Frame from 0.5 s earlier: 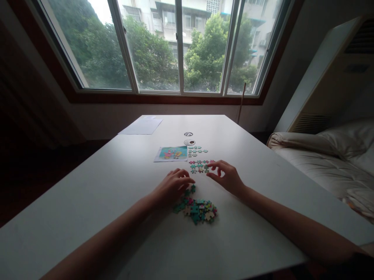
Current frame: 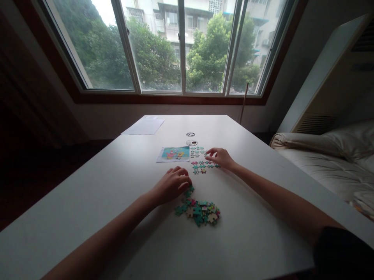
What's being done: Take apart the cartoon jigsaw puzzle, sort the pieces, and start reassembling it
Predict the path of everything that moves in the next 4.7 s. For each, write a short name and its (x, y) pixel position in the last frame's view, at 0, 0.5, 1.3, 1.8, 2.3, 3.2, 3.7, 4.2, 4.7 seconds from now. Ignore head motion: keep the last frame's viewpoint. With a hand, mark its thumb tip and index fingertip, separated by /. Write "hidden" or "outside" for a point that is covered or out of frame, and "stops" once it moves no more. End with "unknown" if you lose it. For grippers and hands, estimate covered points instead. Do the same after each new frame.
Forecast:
teal jigsaw piece: (192, 189) (192, 189) (192, 189) (201, 187) (202, 187) (216, 169) (225, 165) (234, 166) (235, 166)
left hand: (189, 185)/(192, 186) (187, 186)/(191, 185) (188, 187)/(189, 187) (198, 186)/(198, 186) (199, 186)/(199, 186) (184, 185)/(187, 187) (184, 186)/(187, 188) (185, 186)/(188, 188) (190, 198)/(192, 196)
right hand: (206, 158)/(207, 155) (203, 157)/(203, 156) (210, 182)/(208, 183) (207, 189)/(208, 187) (206, 189)/(206, 187) (220, 170)/(219, 170) (228, 166)/(228, 166) (237, 166)/(235, 164) (236, 165)/(234, 164)

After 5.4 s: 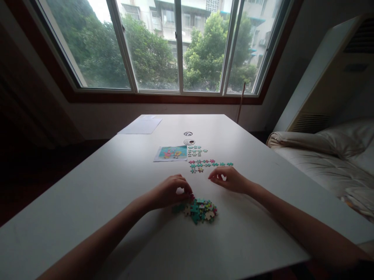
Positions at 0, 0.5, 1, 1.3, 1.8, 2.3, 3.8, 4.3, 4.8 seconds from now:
pink jigsaw piece: (192, 198) (195, 198) (194, 195) (199, 188) (199, 185) (214, 163) (219, 160) stops
teal jigsaw piece: hidden hidden (185, 191) (185, 191) (185, 191) (185, 191) (182, 186) (188, 183) (193, 181)
left hand: (192, 197)/(193, 197) (193, 200)/(195, 197) (193, 196)/(193, 196) (198, 188)/(197, 189) (194, 184)/(196, 182) (180, 187)/(183, 188) (179, 186)/(184, 186) (184, 184)/(186, 182) (192, 181)/(193, 180)
right hand: (213, 179)/(211, 180) (206, 193)/(202, 194) (205, 194)/(202, 194) (205, 191)/(203, 190) (207, 187)/(205, 186) (220, 167)/(218, 166) (221, 159)/(219, 159) (209, 176)/(207, 177) (200, 187)/(198, 182)

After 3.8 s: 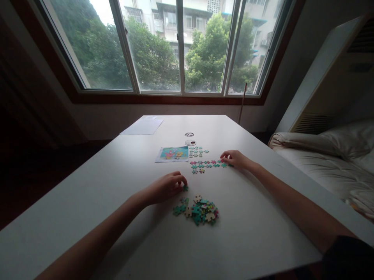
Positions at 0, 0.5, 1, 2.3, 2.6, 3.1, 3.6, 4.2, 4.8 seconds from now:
teal jigsaw piece: (185, 187) (190, 184) (196, 182) (210, 163) (208, 149) (206, 147) stops
pale green jigsaw piece: hidden hidden hidden (187, 201) (188, 192) (183, 189) (183, 190) (185, 192) (187, 187)
left hand: (182, 188)/(187, 188) (187, 186)/(189, 183) (195, 183)/(196, 181) (184, 198)/(184, 196) (184, 190)/(185, 192) (179, 184)/(183, 185) (177, 184)/(180, 188) (185, 191)/(184, 191) (184, 189)/(188, 187)
right hand: (223, 160)/(221, 160) (212, 177)/(210, 178) (202, 188)/(201, 183) (215, 166)/(213, 161) (211, 151)/(211, 148) (208, 148)/(209, 147) (206, 148)/(206, 147) (201, 173)/(198, 173) (201, 186)/(198, 186)

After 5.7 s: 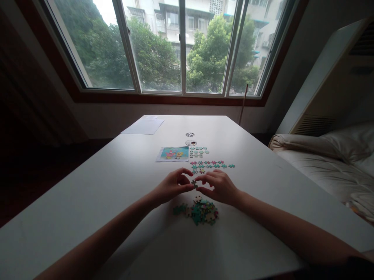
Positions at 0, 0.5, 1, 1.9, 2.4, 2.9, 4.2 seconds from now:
pale green jigsaw piece: (194, 183) (211, 160) (210, 158) (211, 152) stops
pink and teal jigsaw piece: (198, 199) (198, 199) (198, 199) (197, 196) (195, 193) (197, 182) (219, 160)
left hand: (194, 186)/(192, 177) (197, 196)/(198, 196) (199, 202)/(199, 197) (197, 197)/(199, 194) (195, 191)/(197, 193) (196, 180)/(195, 186) (196, 197)/(198, 198)
right hand: (199, 189)/(197, 181) (214, 166)/(214, 159) (212, 161)/(212, 156) (212, 152)/(212, 151) (210, 169)/(209, 169) (201, 191)/(204, 188) (225, 162)/(225, 162)

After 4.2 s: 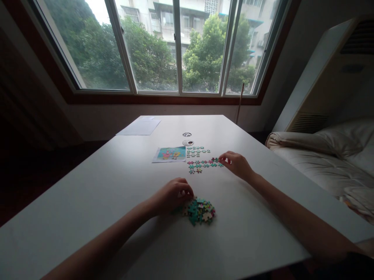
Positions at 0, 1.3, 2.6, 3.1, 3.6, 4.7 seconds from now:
pink and teal jigsaw piece: (215, 159) (226, 160) stops
green and yellow jigsaw piece: hidden (193, 196) (199, 176) (207, 166) (209, 165) (212, 151)
left hand: (192, 197)/(194, 198) (189, 194)/(192, 197) (193, 185)/(193, 189) (172, 217)/(176, 208) (183, 207)/(188, 202) (188, 206)/(191, 203)
right hand: (221, 161)/(220, 161) (228, 157)/(227, 157) (203, 182)/(202, 173) (210, 172)/(210, 165) (211, 169)/(210, 162) (213, 152)/(214, 150)

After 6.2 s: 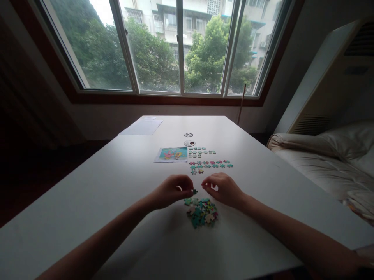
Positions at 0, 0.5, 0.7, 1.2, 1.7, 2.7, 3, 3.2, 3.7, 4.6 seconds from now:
teal jigsaw piece: (194, 191) (197, 189) (197, 189) (211, 171) (215, 168) (237, 166) stops
light green jigsaw piece: (188, 201) (188, 201) (188, 201) (188, 201) (188, 201) (188, 201) (188, 201) (188, 201) (189, 200) (199, 191)
left hand: (193, 195)/(191, 193) (196, 190)/(197, 188) (196, 190)/(197, 188) (188, 190)/(191, 188) (187, 194)/(190, 194) (187, 193)/(190, 195) (186, 195)/(190, 197) (187, 202)/(192, 199) (187, 203)/(189, 201) (200, 194)/(196, 192)
right hand: (205, 187)/(204, 188) (202, 191)/(202, 188) (203, 191)/(201, 189) (215, 174)/(214, 174) (219, 169)/(217, 168) (241, 166)/(239, 166) (240, 166)/(238, 166) (237, 164)/(235, 162) (211, 189)/(206, 188) (205, 193)/(203, 191)

